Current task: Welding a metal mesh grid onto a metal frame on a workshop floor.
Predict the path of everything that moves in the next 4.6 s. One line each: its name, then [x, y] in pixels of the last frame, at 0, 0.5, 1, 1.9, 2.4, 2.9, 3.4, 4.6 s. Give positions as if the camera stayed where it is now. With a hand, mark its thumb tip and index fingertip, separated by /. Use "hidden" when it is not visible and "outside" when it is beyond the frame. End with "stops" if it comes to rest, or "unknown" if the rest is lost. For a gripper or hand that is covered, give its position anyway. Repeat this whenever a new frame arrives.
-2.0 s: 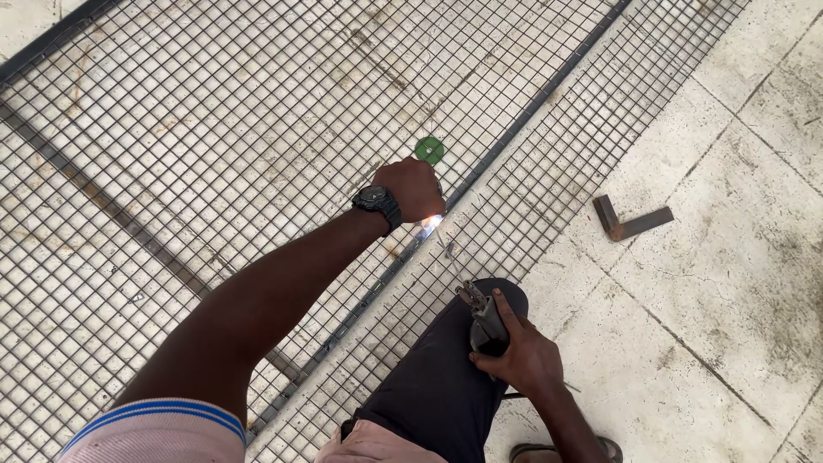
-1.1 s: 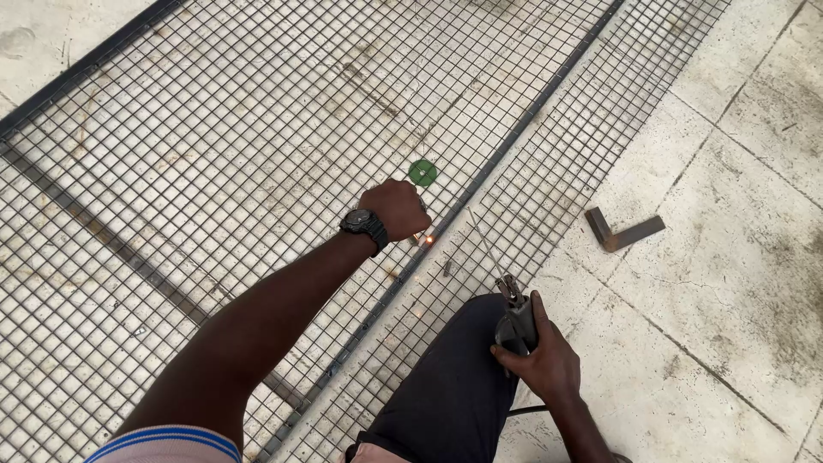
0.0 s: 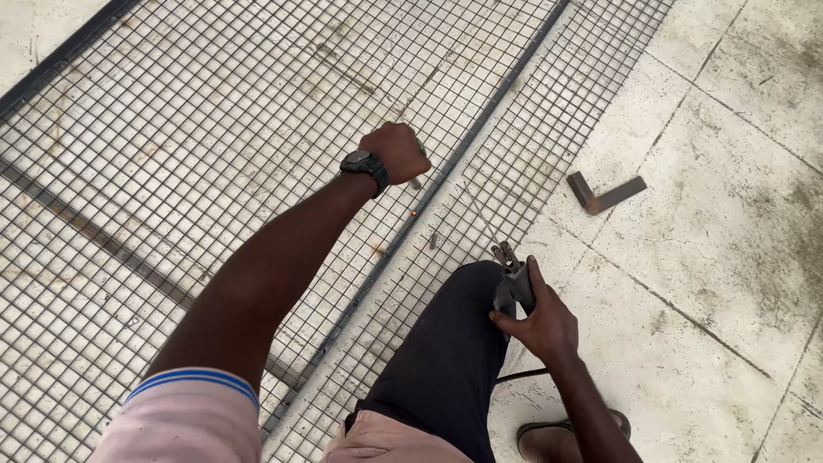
welding electrode holder with rod: [516, 284] [493, 294] [487, 283] [485, 282] [485, 281] [487, 282] [650, 244] [655, 194]
left hand: [417, 165]/[409, 165] [437, 153]/[431, 158] [438, 155]/[430, 160] [449, 156]/[443, 156] [452, 157]/[440, 156] [442, 151]/[434, 152] [443, 152]/[435, 153] [415, 167]/[402, 155]
right hand: [489, 319]/[535, 257] [473, 326]/[513, 263] [464, 315]/[505, 255] [462, 312]/[502, 253] [462, 310]/[502, 251] [465, 311]/[507, 253] [598, 261]/[676, 222] [626, 233]/[674, 158]

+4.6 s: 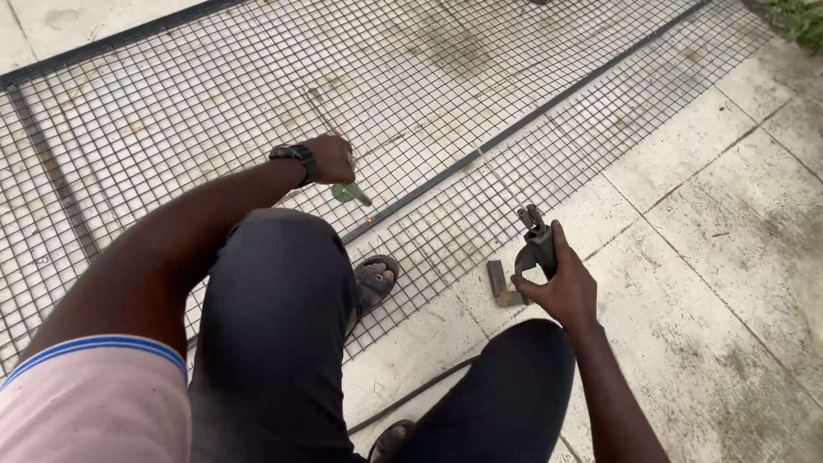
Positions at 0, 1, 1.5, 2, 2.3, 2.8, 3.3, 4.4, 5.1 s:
welding electrode holder with rod: [541, 250] [461, 278] [442, 277] [442, 278] [440, 279] [435, 286] [451, 282] [505, 290] [509, 287]
short steel chisel: [358, 194] [395, 176] [393, 178] [394, 181] [393, 179] [395, 176] [397, 174] [419, 155] [439, 151]
left hand: [347, 181]/[342, 171] [400, 159]/[395, 160] [402, 162]/[398, 164] [409, 163]/[404, 164] [412, 162]/[407, 163] [414, 159]/[409, 160] [408, 154]/[404, 156] [422, 135]/[414, 140] [446, 128]/[440, 128]
right hand: [514, 281]/[559, 220] [436, 305]/[480, 255] [419, 306]/[458, 254] [419, 308]/[457, 256] [419, 310]/[456, 258] [421, 316]/[450, 261] [428, 310]/[465, 259] [473, 311]/[526, 271] [477, 307]/[531, 269]

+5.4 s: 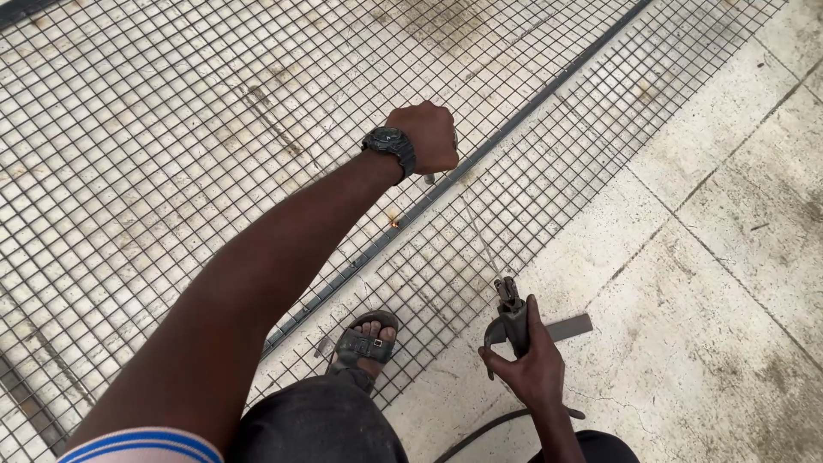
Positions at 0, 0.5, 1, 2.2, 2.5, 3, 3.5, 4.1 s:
welding electrode holder with rod: [514, 322] [480, 301] [475, 297] [477, 298] [482, 320] [528, 345] [732, 357] [814, 191]
short steel chisel: [430, 177] [421, 184] hidden [425, 182] [425, 179] [424, 184] [428, 204] [435, 200]
left hand: [439, 154]/[431, 155] [442, 158]/[437, 158] [453, 154]/[447, 150] [456, 153]/[446, 148] [453, 147]/[444, 145] [452, 151]/[444, 150] [450, 180]/[439, 178] [450, 171]/[436, 173]
right hand: [481, 352]/[536, 298] [451, 334]/[499, 276] [447, 328]/[493, 272] [448, 330]/[496, 275] [459, 353]/[501, 287] [494, 373]/[551, 315] [656, 368]/[775, 328] [738, 250]/outside

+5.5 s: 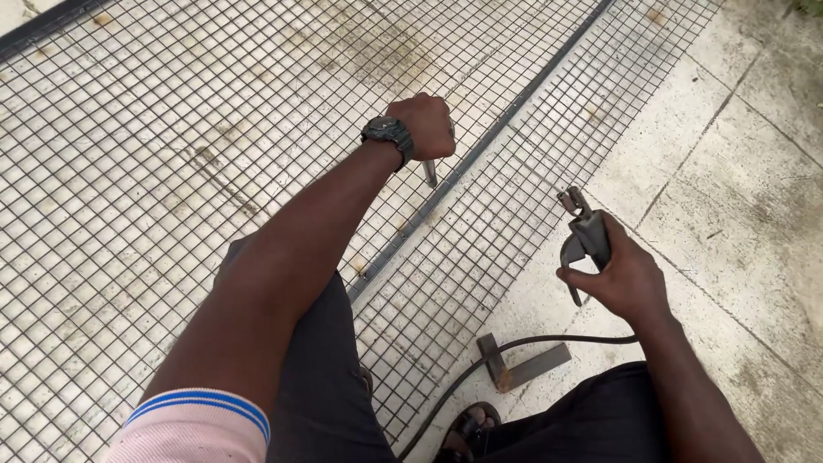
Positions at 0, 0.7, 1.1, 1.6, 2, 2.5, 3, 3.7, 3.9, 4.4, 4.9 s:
welding electrode holder with rod: [590, 237] [513, 237] [504, 238] [502, 235] [508, 226] [504, 229] [502, 233] [494, 248] [496, 252] [581, 221] [598, 201]
short steel chisel: [431, 171] [436, 152] [437, 152] [438, 148] [439, 150] [441, 146] [442, 148] [441, 148] [441, 148] [443, 147] [423, 171]
left hand: [442, 141]/[433, 141] [467, 112]/[462, 115] [471, 110]/[466, 111] [469, 108]/[465, 109] [471, 110]/[468, 112] [476, 104]/[472, 101] [476, 106]/[472, 104] [475, 102]/[474, 99] [474, 104]/[468, 103] [470, 106]/[461, 108] [428, 138]/[414, 142]
right hand: [560, 276]/[603, 215] [508, 280]/[519, 207] [503, 281]/[508, 209] [501, 280]/[505, 207] [499, 270]/[514, 199] [498, 270]/[511, 200] [498, 275]/[511, 204] [501, 288]/[495, 216] [502, 290]/[491, 221] [553, 271]/[589, 188] [567, 246]/[614, 177]

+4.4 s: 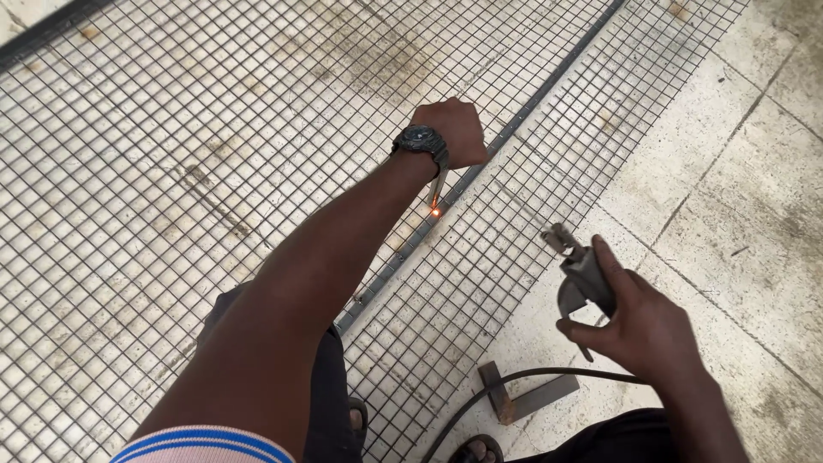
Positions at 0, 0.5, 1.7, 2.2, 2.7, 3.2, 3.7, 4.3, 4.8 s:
welding electrode holder with rod: [585, 275] [605, 255] [701, 278] [646, 263] [587, 245] [519, 220] [505, 250] [490, 280] [489, 281]
short steel chisel: [438, 186] [417, 212] [471, 184] [434, 157] [426, 137] [421, 108] [430, 114] [434, 123] [436, 124]
left hand: [467, 145]/[458, 145] [422, 178]/[407, 182] [473, 175]/[469, 172] [439, 138]/[435, 138] [435, 112]/[427, 115] [457, 87]/[447, 87] [452, 86]/[445, 88] [454, 94]/[448, 96] [461, 95]/[453, 97]
right hand: [555, 330]/[594, 238] [570, 306]/[622, 226] [636, 305]/[705, 250] [586, 291]/[676, 243] [537, 273]/[616, 224] [481, 257]/[544, 194] [475, 285]/[524, 220] [467, 321]/[503, 246] [467, 323]/[504, 248]

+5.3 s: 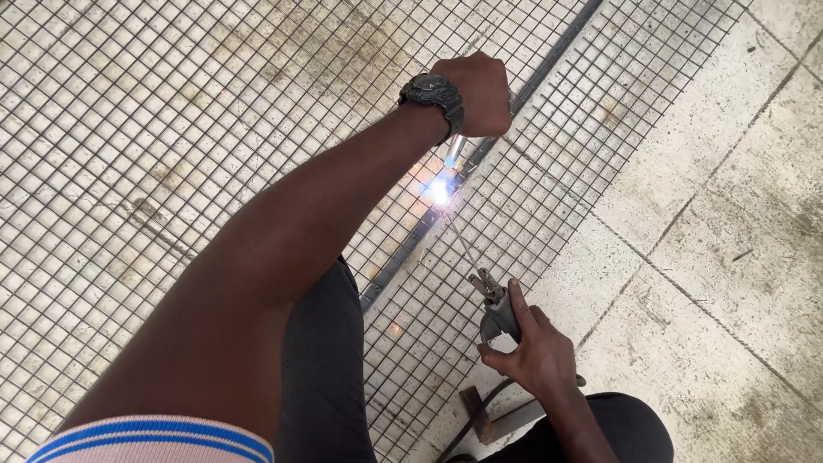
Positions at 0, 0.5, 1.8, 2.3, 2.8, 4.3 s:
welding electrode holder with rod: [502, 310] [502, 315] [770, 268] [559, 290] [544, 307] [513, 297]
short steel chisel: [455, 150] [460, 148] [495, 183] [465, 154] hidden [484, 160]
left hand: [487, 118]/[476, 116] [497, 115]/[488, 111] [526, 164]/[509, 159] [467, 127]/[462, 121] [486, 130]/[477, 126] [530, 140]/[516, 134]
right hand: [485, 352]/[516, 275] [485, 357]/[514, 280] [707, 312]/[810, 238] [518, 314]/[584, 268] [504, 340]/[566, 285] [483, 331]/[531, 272]

